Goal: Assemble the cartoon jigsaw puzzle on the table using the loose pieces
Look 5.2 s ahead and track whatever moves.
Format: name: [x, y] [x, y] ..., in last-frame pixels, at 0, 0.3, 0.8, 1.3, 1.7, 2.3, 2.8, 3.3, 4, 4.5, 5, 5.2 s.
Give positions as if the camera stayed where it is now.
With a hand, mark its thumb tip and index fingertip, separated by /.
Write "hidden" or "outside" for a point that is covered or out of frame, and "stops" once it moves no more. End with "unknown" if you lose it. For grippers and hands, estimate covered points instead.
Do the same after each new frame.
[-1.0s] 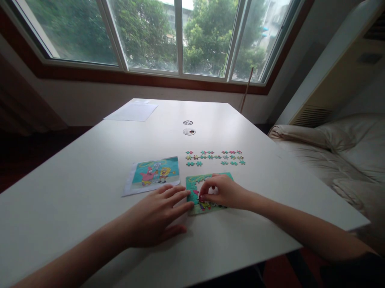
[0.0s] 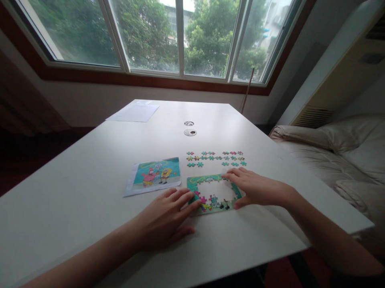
left hand: [193, 229]/[203, 203] [193, 227]/[203, 203] [199, 234]/[206, 213] [207, 232]/[215, 220] [207, 237]/[215, 222] [207, 237]/[215, 223] [208, 240]/[215, 224] stops
right hand: [237, 209]/[223, 180] [235, 209]/[221, 182] [234, 209]/[221, 182] [234, 209]/[221, 182] [234, 209]/[221, 182] [234, 209]/[221, 182] [234, 209]/[221, 181] [234, 209]/[220, 182] [247, 158]/[239, 153] [233, 155]/[233, 153] stops

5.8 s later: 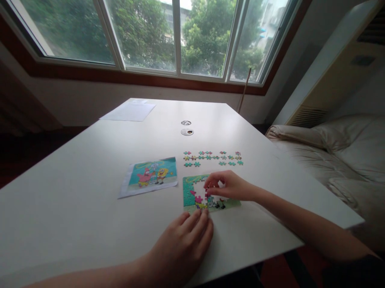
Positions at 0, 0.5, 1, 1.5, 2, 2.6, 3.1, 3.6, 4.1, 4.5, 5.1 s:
pink and dark puzzle piece: [238, 154] [238, 154] [238, 154] [238, 154] [238, 154] [238, 152] [238, 152] [237, 152] [217, 160] [202, 191] [201, 192]
right hand: [207, 193]/[206, 190] [202, 201]/[202, 197] [211, 198]/[208, 191] [233, 205]/[223, 176] [233, 199]/[224, 176] [240, 154]/[237, 153] [238, 154]/[238, 152] [237, 153]/[239, 152] [219, 162]/[220, 159] [204, 191]/[204, 189] [204, 191]/[203, 191]

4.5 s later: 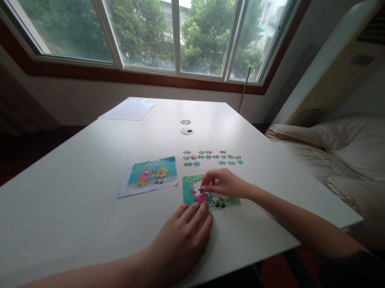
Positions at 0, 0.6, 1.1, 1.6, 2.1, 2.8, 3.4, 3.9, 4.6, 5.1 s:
teal puzzle piece with pink tip: [209, 152] [209, 152] [209, 152] [209, 152] [208, 152] [206, 153] [200, 181] [201, 183] [202, 180] [201, 185]
left hand: [207, 232]/[212, 219] [207, 231]/[212, 218] [206, 231]/[212, 216] [205, 230]/[208, 212] unknown
right hand: [204, 190]/[204, 189] [203, 190]/[203, 190] [203, 191]/[203, 190] [208, 181]/[205, 181] [208, 153]/[207, 151] [208, 155]/[205, 154] [202, 182]/[200, 180] [202, 184]/[201, 180] [204, 181]/[203, 181] [201, 187]/[202, 186]

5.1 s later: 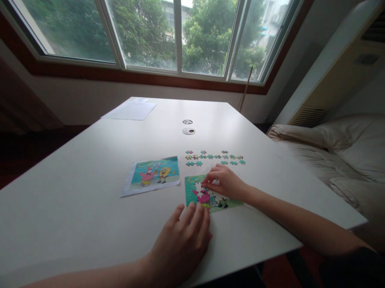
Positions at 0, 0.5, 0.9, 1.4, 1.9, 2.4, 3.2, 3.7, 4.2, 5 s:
teal puzzle piece: [203, 152] [203, 152] [203, 152] [202, 151] [197, 183] [198, 184] stops
pink and teal puzzle piece: [189, 152] [189, 152] [189, 152] [189, 152] [189, 152] [189, 152] [189, 152] [189, 152] [188, 151] [199, 189]
left hand: [207, 230]/[209, 212] [209, 229]/[209, 213] [208, 231]/[209, 213] [208, 233]/[207, 204] [207, 228]/[202, 200] [207, 228]/[201, 201] [205, 230]/[205, 207] [208, 233]/[208, 211] stops
right hand: [203, 187]/[205, 186] [206, 178]/[203, 177] [205, 152]/[205, 149] [203, 154]/[205, 153] [200, 184]/[200, 182] [199, 184]/[200, 183] [199, 185]/[199, 179] [196, 153]/[196, 153] [187, 154]/[188, 152] [199, 189]/[200, 185]

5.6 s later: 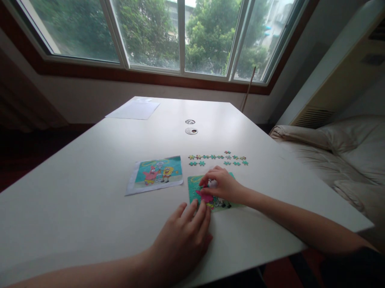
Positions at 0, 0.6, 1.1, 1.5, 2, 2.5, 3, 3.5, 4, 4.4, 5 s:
multicolored puzzle piece: [227, 152] [227, 152] [227, 152] [227, 152] [227, 152] [227, 152] [227, 152] [216, 180] [210, 188] stops
right hand: [201, 192]/[202, 187] [214, 184]/[213, 177] [243, 209]/[230, 177] [241, 210]/[229, 178] [232, 155]/[234, 154] [229, 154]/[228, 151] [229, 155]/[230, 153] [217, 177]/[214, 176] [211, 188]/[208, 187] [210, 190]/[209, 187] [249, 159]/[249, 160]

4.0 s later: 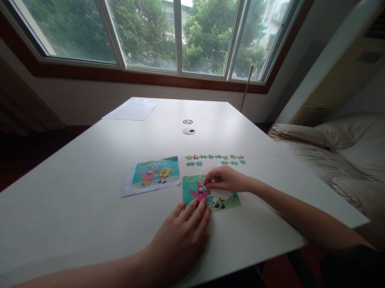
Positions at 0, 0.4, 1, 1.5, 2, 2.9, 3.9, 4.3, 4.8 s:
teal green puzzle piece: [226, 157] [226, 157] [226, 157] [226, 157] [226, 157] [225, 156] [225, 150] [222, 150] [206, 180]
right hand: [208, 188]/[205, 187] [207, 190]/[206, 186] [247, 158]/[247, 160] [253, 153]/[253, 155] [246, 157]/[241, 156] [224, 156]/[223, 155] [228, 155]/[226, 150] [223, 154]/[226, 151] [208, 182]/[208, 180]

